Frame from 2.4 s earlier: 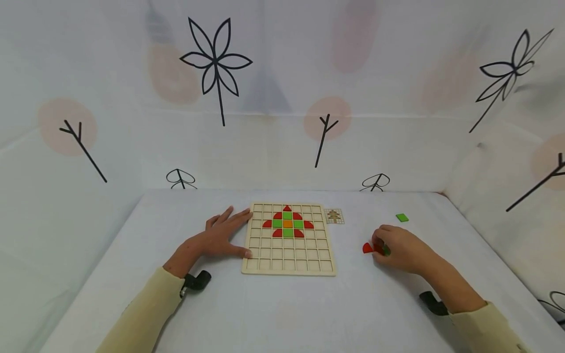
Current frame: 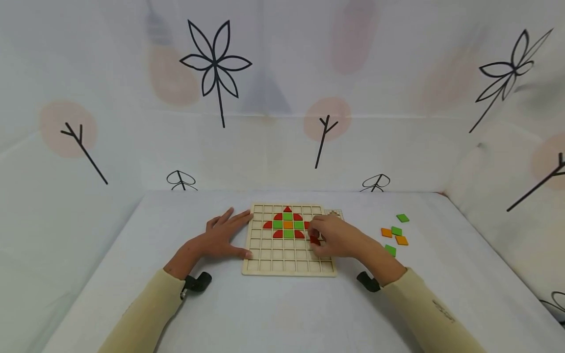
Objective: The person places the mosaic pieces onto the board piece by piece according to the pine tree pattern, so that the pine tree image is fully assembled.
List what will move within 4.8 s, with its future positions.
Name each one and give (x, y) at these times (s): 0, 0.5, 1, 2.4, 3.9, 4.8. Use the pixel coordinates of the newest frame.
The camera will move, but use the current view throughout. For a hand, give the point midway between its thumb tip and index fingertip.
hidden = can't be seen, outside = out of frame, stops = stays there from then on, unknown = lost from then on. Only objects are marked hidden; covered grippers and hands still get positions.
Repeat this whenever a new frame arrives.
red quarter-circle mosaic piece: hidden hidden hidden hidden (365, 250) (332, 245)
right hand: (319, 245) (316, 247) (316, 247) (363, 240) (377, 254) (342, 249)

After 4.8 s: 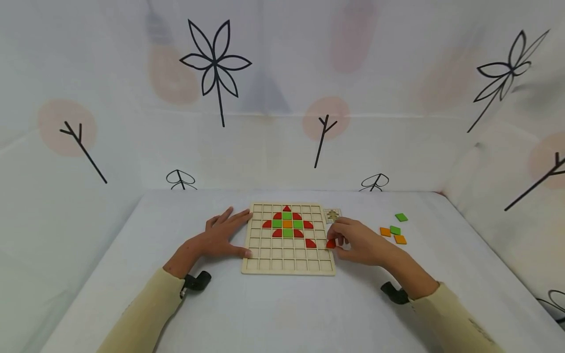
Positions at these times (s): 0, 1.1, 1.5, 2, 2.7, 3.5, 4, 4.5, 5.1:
red quarter-circle mosaic piece: (331, 244) (297, 243) (286, 241) (269, 240) stops
right hand: (341, 248) (305, 246) (294, 244) (278, 241) (277, 244) (278, 244) (294, 246) (324, 248) (368, 244)

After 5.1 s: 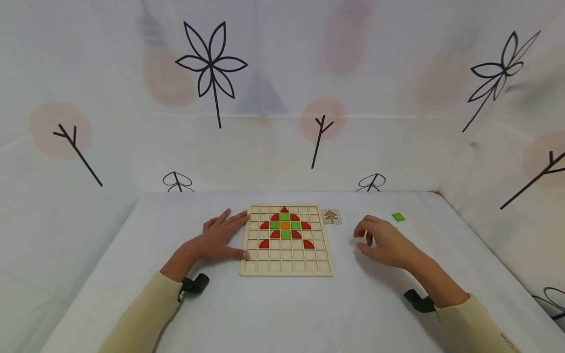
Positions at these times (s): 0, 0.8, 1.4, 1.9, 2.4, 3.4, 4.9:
green square mosaic piece: (386, 249) (386, 249) (386, 250) (385, 249) (381, 246) (329, 237) (276, 240)
right hand: (366, 244) (389, 246) (392, 253) (392, 253) (386, 251) (337, 241) (280, 245)

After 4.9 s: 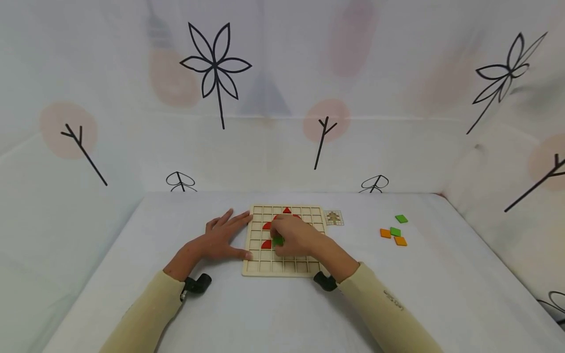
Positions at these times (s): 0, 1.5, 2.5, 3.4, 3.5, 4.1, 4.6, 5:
right hand: (283, 246) (306, 239) (372, 229) (392, 235) stops

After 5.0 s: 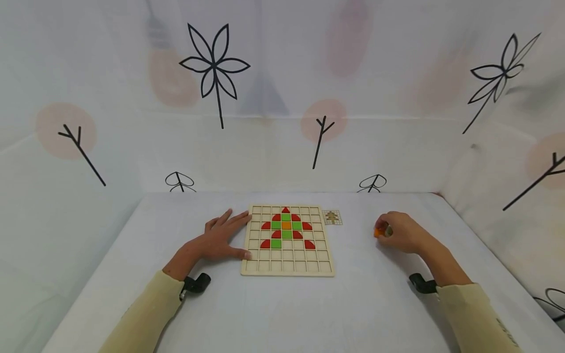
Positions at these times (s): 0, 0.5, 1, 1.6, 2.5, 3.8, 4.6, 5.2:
orange square mosaic piece: (379, 232) (377, 233) (369, 234) (345, 235) (309, 235) (288, 242) stops
right hand: (387, 236) (385, 238) (377, 238) (353, 240) (316, 239) (293, 247) (319, 228) (361, 214)

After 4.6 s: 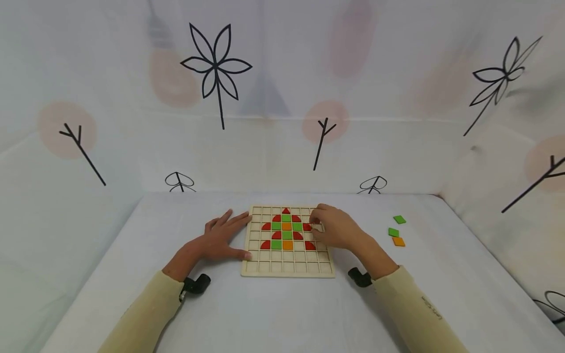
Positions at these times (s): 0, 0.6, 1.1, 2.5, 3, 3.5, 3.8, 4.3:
green square mosaic piece: (394, 232) (394, 232) (394, 232) hidden (368, 224) (349, 224) (341, 226) (323, 233)
right hand: (320, 229) (361, 215) (389, 221) (397, 230) (381, 229) (359, 228) (350, 230) (330, 237)

